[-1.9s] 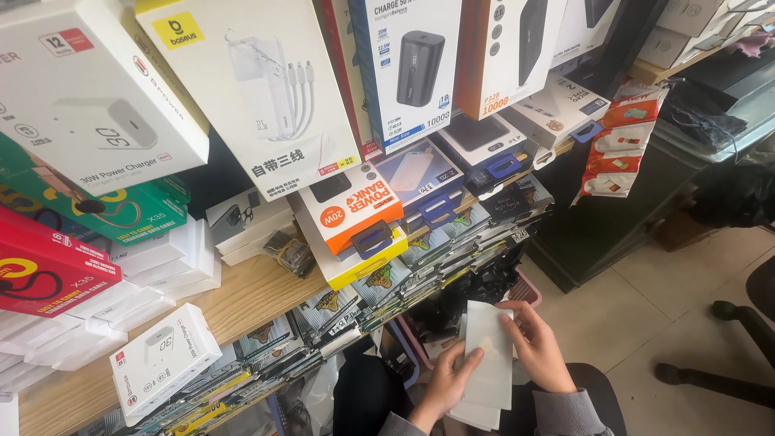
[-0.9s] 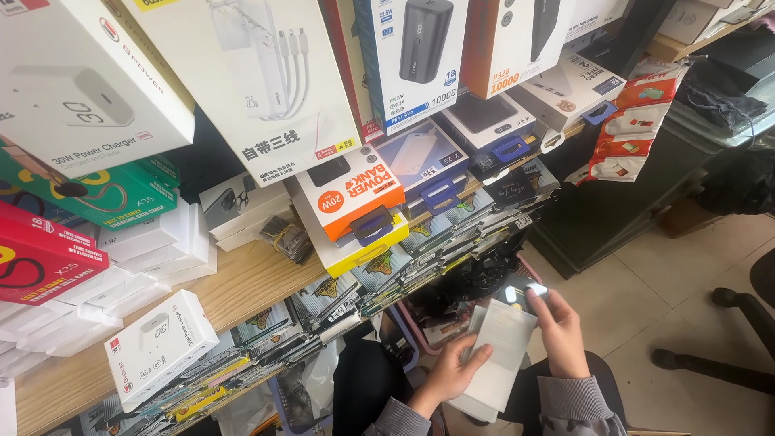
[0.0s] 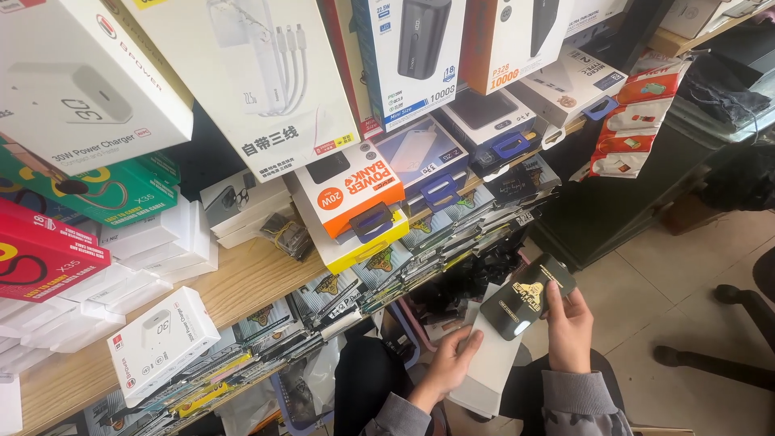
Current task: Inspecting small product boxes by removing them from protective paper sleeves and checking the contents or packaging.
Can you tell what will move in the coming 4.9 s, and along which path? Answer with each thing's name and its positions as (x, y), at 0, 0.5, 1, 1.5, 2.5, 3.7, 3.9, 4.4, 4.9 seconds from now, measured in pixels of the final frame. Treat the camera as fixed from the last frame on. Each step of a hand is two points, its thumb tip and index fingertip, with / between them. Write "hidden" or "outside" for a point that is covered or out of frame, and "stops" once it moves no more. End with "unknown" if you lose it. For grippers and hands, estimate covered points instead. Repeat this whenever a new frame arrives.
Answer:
black screen protector with gold logo: (527, 297) (504, 300) (498, 296) (500, 300) (485, 290) (486, 287) (498, 295) (497, 295) (508, 305)
white paper sleeve: (494, 344) (485, 347) (481, 352) (483, 354) (475, 347) (475, 346) (481, 351) (480, 354) (487, 356)
left hand: (479, 332)/(488, 340) (471, 327)/(473, 323) (469, 324)/(478, 331) (471, 327)/(471, 325) (460, 321)/(462, 334) (461, 320)/(466, 323) (469, 325)/(474, 335) (467, 325)/(472, 335) (476, 330)/(483, 334)
right hand: (551, 284)/(543, 292) (520, 294)/(541, 258) (486, 324)/(467, 307) (500, 309)/(495, 275) (483, 332)/(463, 312) (492, 319)/(473, 301) (517, 296)/(522, 263) (481, 338)/(463, 308) (512, 298)/(522, 261)

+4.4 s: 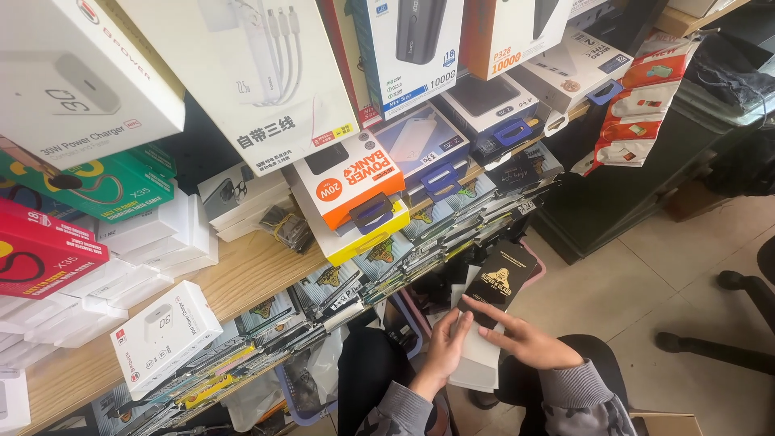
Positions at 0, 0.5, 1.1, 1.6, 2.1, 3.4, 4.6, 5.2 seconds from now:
black screen protector with gold logo: (498, 283) (508, 293) (502, 289) (490, 282) (507, 291) (474, 272) (498, 280) (497, 281)
white paper sleeve: (481, 342) (488, 343) (484, 343) (477, 340) (488, 345) (470, 330) (483, 338) (479, 337)
left hand: (468, 313)/(473, 323) (477, 318)/(484, 323) (473, 316)/(482, 319) (463, 312)/(471, 310) (477, 319)/(486, 324) (453, 304)/(459, 310) (469, 313)/(477, 322) (471, 313)/(479, 321)
right hand: (482, 327)/(463, 297) (513, 286)/(523, 249) (504, 295)/(510, 254) (479, 329)/(460, 305) (508, 288)/(526, 248) (480, 333)/(462, 317) (495, 301)/(479, 282) (478, 315)/(459, 300)

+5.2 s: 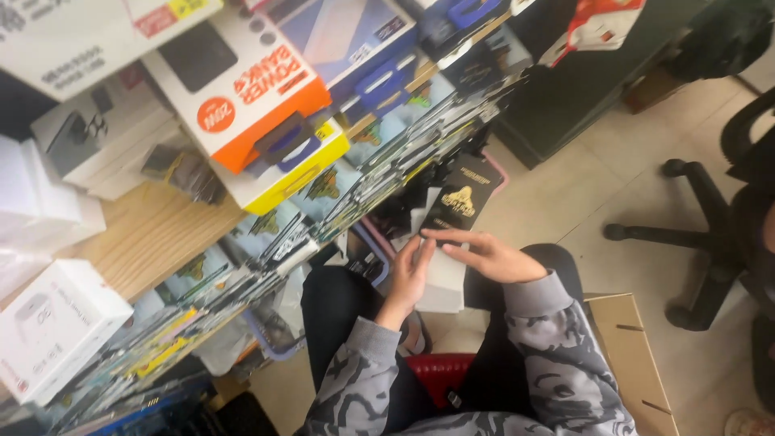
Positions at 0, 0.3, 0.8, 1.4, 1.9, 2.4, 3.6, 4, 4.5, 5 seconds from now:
black screen protector with gold logo: (460, 202) (467, 205) (453, 196) (470, 205) (453, 227) (502, 185) (459, 219) (449, 224) hidden hidden
white paper sleeve: (444, 263) (448, 261) (443, 260) (450, 262) (452, 280) (453, 278) (447, 284) (441, 282) (495, 309) (673, 375)
stack of white sleeved screen protectors: (440, 291) (438, 288) (438, 287) (439, 287) (424, 257) (430, 246) (424, 255) (416, 248) (456, 261) (436, 258)
left hand: (434, 240)/(443, 246) (440, 237)/(445, 244) (426, 240)/(437, 236) (442, 242)/(445, 254) (426, 236)/(437, 232) (446, 245)/(453, 249) (438, 245)/(439, 237) (433, 239)/(437, 239) (457, 254)/(463, 249) (432, 244)/(445, 244)
right hand: (441, 243)/(420, 229) (466, 206)/(460, 181) (443, 242)/(424, 231) (475, 200)/(488, 172) (443, 216)/(453, 210) (509, 181)/(522, 165) (463, 222)/(475, 179) (453, 239)/(452, 213) (537, 287)/(538, 268) (711, 400)/(733, 390)

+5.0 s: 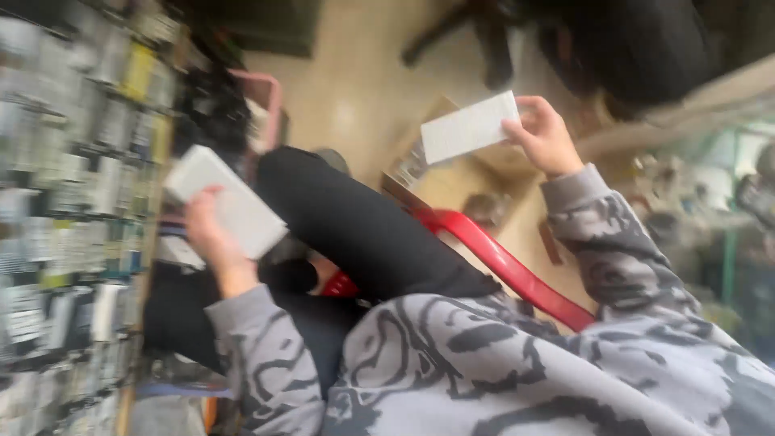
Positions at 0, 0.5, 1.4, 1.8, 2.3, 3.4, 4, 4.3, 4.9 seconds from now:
white paper sleeve: (470, 127) (499, 172) (473, 153) hidden hidden hidden hidden hidden hidden
stack of white sleeved screen protectors: (228, 202) (235, 200) (268, 179) (230, 198) (205, 209) (198, 226) (205, 228) (220, 229) (199, 235)
white paper sleeve: hidden hidden hidden hidden hidden (208, 202) (217, 201) (226, 195) (193, 198)
left hand: (208, 195)/(225, 184) (216, 198)/(226, 196) (265, 176)/(271, 172) (217, 198)/(223, 188) (191, 206)/(201, 195) (186, 205)/(197, 195) (194, 202)/(208, 190) (206, 203)/(220, 188) (186, 196)/(210, 205)
right hand: (499, 121)/(509, 102) (515, 169)/(517, 163) (488, 159)/(506, 136) (375, 68)/(359, 70) unknown

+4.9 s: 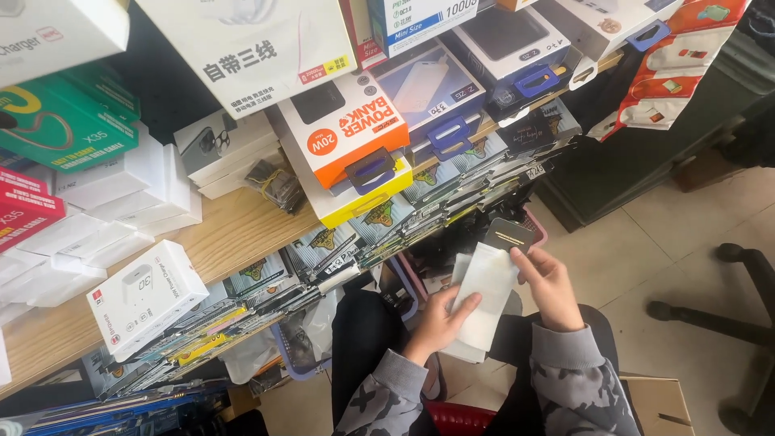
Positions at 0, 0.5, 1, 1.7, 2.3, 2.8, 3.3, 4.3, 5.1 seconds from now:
black screen protector with gold logo: (506, 240) (565, 238) (499, 254) (481, 243) (490, 248) (504, 265) (490, 248) (485, 242) (478, 239)
white paper sleeve: (484, 297) (480, 294) (475, 306) (464, 295) (469, 302) (478, 312) (469, 301) (465, 295) (461, 294)
left hand: (486, 294)/(484, 308) (478, 289)/(477, 306) (469, 290)/(471, 307) (454, 279)/(460, 294) (462, 283)/(465, 302) (474, 296)/(475, 310) (461, 280)/(468, 297) (454, 279)/(461, 292) (449, 277)/(460, 289)
right hand: (518, 244)/(514, 259) (591, 237)/(583, 238) (513, 244)/(524, 224) (474, 285)/(455, 269) (478, 279)/(462, 259) (530, 242)/(527, 217) (467, 291)/(451, 269) (470, 285)/(451, 272) (472, 286)/(455, 278)

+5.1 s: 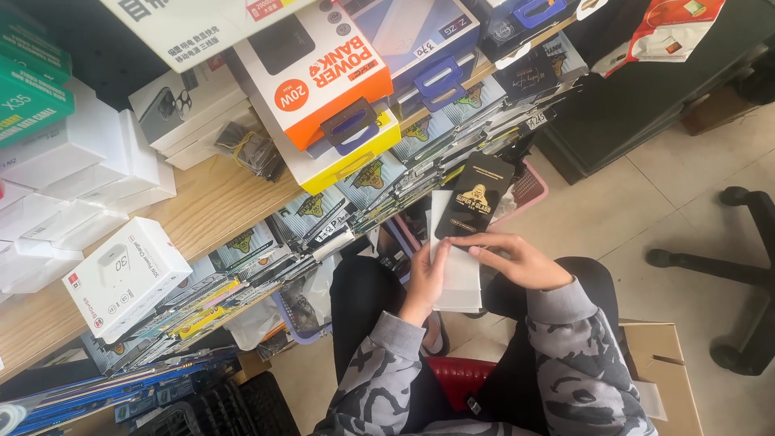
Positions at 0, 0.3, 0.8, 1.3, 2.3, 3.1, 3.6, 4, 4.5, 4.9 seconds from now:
black screen protector with gold logo: (473, 200) (473, 201) (484, 210) (489, 211) (498, 215) (499, 218) (491, 207) (499, 219) (484, 207) (487, 209)
white paper sleeve: (458, 257) (457, 256) (464, 266) (469, 267) (473, 270) (472, 272) (468, 264) (473, 271) (465, 264) (467, 265)
left hand: (445, 241)/(456, 252) (444, 242)/(453, 255) (456, 243)/(463, 262) (460, 249)/(465, 266) (467, 252)/(470, 269) (467, 252)/(470, 270) (459, 245)/(466, 258) (467, 253)/(469, 268) (454, 244)/(462, 260) (457, 245)/(463, 261)
right hand: (468, 249)/(450, 242) (485, 231)/(470, 229) (491, 220)/(499, 177) (491, 218)/(487, 190) (516, 199)/(533, 159) (514, 204)/(530, 162) (469, 251)/(448, 236) (511, 205)/(522, 167) (476, 241)/(459, 225) (492, 218)/(498, 175)

